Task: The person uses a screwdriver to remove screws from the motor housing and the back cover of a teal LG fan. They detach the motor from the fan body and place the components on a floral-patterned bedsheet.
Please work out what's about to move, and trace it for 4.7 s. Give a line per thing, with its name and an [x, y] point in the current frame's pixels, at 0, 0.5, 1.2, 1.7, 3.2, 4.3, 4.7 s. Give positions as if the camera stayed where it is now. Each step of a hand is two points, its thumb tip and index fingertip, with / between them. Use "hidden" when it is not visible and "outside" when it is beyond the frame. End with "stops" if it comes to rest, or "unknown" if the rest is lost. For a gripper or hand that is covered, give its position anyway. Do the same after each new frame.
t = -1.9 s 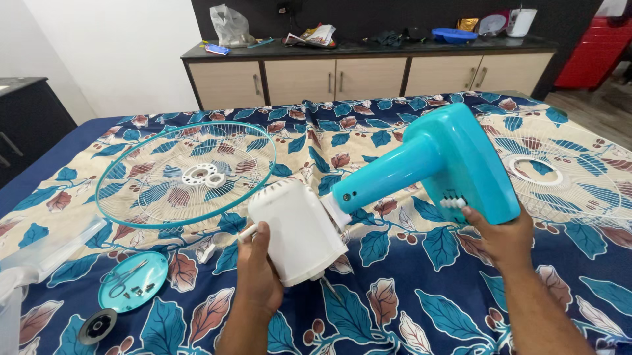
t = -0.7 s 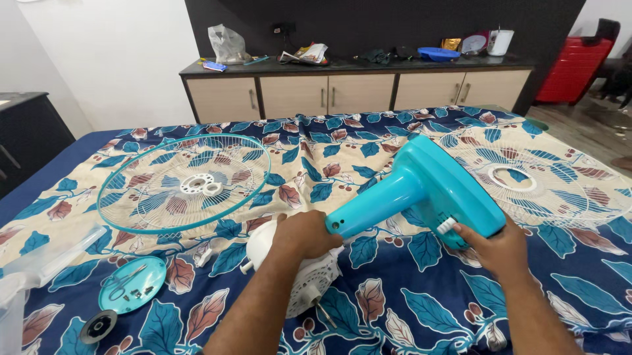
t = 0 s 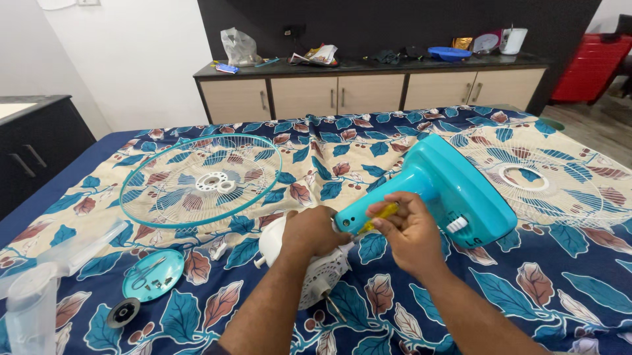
teal fan base with neck: [439, 187] [440, 191] [438, 187] [438, 187] [418, 189] stops
yellow screwdriver: [379, 218] [369, 206] [359, 205] [362, 202] [333, 200] [328, 187] [330, 190]
left hand: [350, 243]/[335, 224] [351, 245]/[338, 229] [348, 244]/[334, 230] [349, 244]/[334, 229] [334, 191]/[338, 175] [335, 190]/[326, 177] [335, 190]/[341, 177]
right hand: [375, 219]/[384, 197] [361, 207]/[377, 186] [350, 208]/[363, 187] [351, 203]/[368, 184] [354, 244]/[343, 205] [327, 208]/[333, 208] [329, 211]/[330, 207]

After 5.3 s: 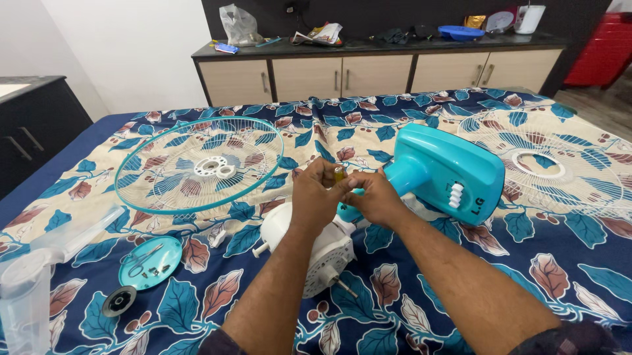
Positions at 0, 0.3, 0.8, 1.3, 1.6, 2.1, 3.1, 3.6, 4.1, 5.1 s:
left hand: [353, 178]/[341, 174] [344, 174]/[350, 158] [355, 179]/[339, 168] [358, 183]/[342, 166] [338, 170]/[345, 158] [352, 178]/[344, 159] [349, 177]/[345, 167] [347, 174]/[344, 166] [343, 174]/[348, 155] [348, 176]/[350, 171]

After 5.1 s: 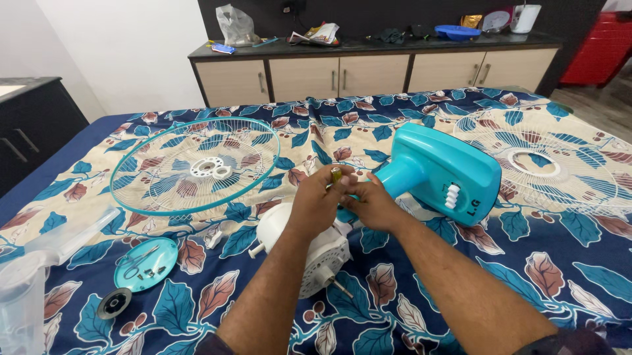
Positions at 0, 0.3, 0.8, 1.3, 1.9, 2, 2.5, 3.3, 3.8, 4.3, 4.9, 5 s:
yellow screwdriver: [337, 178] [311, 170] [336, 204] [336, 203] [339, 204] [339, 202] [337, 202] [324, 163] [334, 177] [329, 176] [321, 174] [321, 177]
left hand: [343, 176]/[346, 171] [321, 161]/[324, 161] [336, 206]/[336, 199] [332, 212]/[336, 203] [329, 212]/[338, 200] [329, 212]/[337, 200] [329, 211]/[335, 200] [329, 164]/[331, 151] [338, 174]/[339, 162] [333, 174]/[334, 165] [332, 173]/[324, 157] [331, 171]/[325, 157]
right hand: [339, 200]/[330, 195] [374, 186]/[393, 174] [363, 210]/[346, 211] [357, 211]/[342, 213] [356, 219]/[344, 215] [356, 221]/[343, 215] [357, 222]/[350, 219] [357, 224]/[346, 221] [356, 223]/[348, 220] [356, 224]/[347, 221] [356, 223]/[341, 216] [355, 224]/[340, 217]

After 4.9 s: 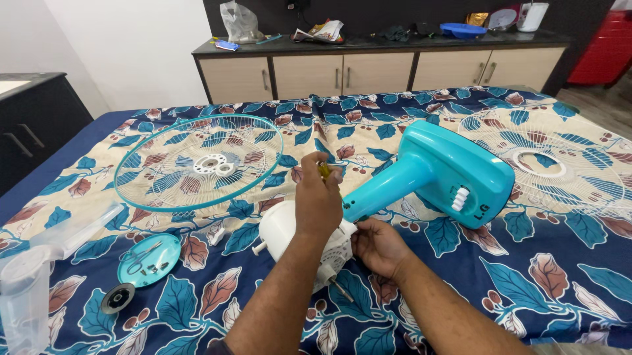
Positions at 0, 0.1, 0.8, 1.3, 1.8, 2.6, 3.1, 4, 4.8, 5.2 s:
yellow screwdriver: [325, 173] [325, 175] [330, 176] [330, 180] [335, 174] [335, 174] [318, 174] [222, 237] [216, 245] [211, 251]
left hand: [336, 172]/[328, 156] [335, 169]/[329, 156] [334, 174]/[329, 155] [331, 169]/[331, 155] [336, 168]/[330, 148] [339, 174]/[331, 167] [320, 163]/[316, 165] [216, 225]/[215, 228] [231, 229]/[219, 227] [293, 202]/[288, 195]
right hand: [359, 222]/[344, 215] [358, 223]/[343, 216] [355, 227]/[343, 221] [351, 224]/[340, 217] [353, 224]/[342, 217] [353, 224]/[342, 217] [355, 228]/[346, 217] [353, 205]/[342, 211] stops

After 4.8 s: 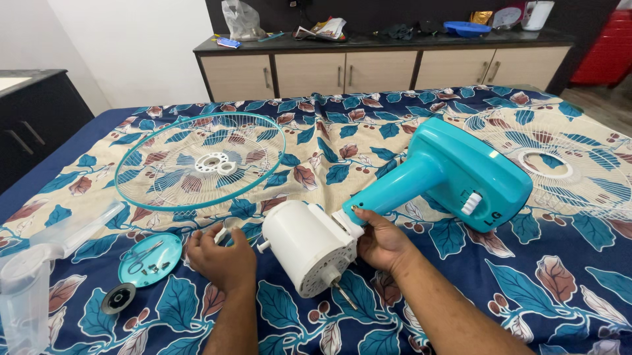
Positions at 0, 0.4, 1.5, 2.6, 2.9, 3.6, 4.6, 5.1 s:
long metal bolt: hidden hidden [308, 194] hidden hidden hidden hidden [200, 249]
left hand: [233, 229]/[221, 228] [296, 203]/[291, 196] [295, 191]/[296, 200] [243, 223]/[248, 233] [243, 222]/[248, 233] [244, 221]/[249, 232] [243, 223]/[248, 233] [187, 247]/[187, 244]
right hand: [357, 209]/[347, 211] [361, 207]/[347, 210] [361, 235]/[350, 221] [359, 251]/[365, 248] [361, 251]/[358, 231] [346, 249]/[335, 234] [368, 236]/[364, 227] [358, 251]/[361, 247]

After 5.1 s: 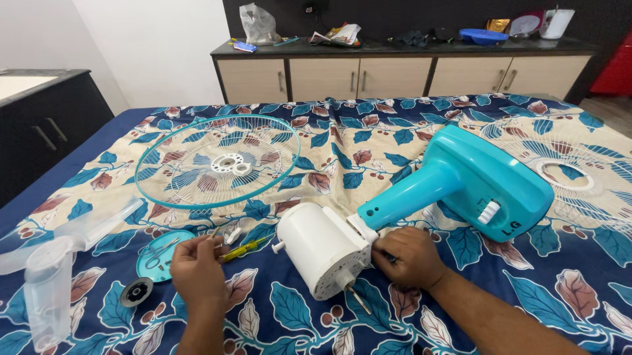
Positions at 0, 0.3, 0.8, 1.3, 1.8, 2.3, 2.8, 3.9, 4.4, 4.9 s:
teal fan base with neck: [460, 180] [460, 180] [460, 180] [460, 180] [460, 180] [460, 180] [467, 179] [480, 180] [504, 194] [507, 198]
white motor housing: [323, 248] [323, 248] [323, 248] [323, 248] [323, 248] [323, 248] [323, 248] [329, 228] [325, 226] [331, 228]
long metal bolt: [219, 243] [196, 272] [215, 265] stops
small metal nut: hidden hidden hidden [278, 296] hidden hidden hidden [225, 268] stops
left hand: [208, 240]/[208, 237] [200, 282]/[193, 282] [212, 270]/[208, 263] [275, 297]/[286, 296] [246, 270]/[250, 266] [225, 265]/[217, 264] [233, 252]/[222, 250] [314, 258]/[303, 221] [303, 247]/[291, 217] [307, 247]/[290, 222]
right hand: [375, 253]/[378, 249] [375, 240]/[379, 240] [262, 328]/[264, 320] [280, 311]/[280, 308] [308, 307]/[303, 295] [443, 234]/[448, 228] [520, 222]/[564, 201] [520, 222]/[545, 213] [558, 222]/[600, 215] [573, 233]/outside

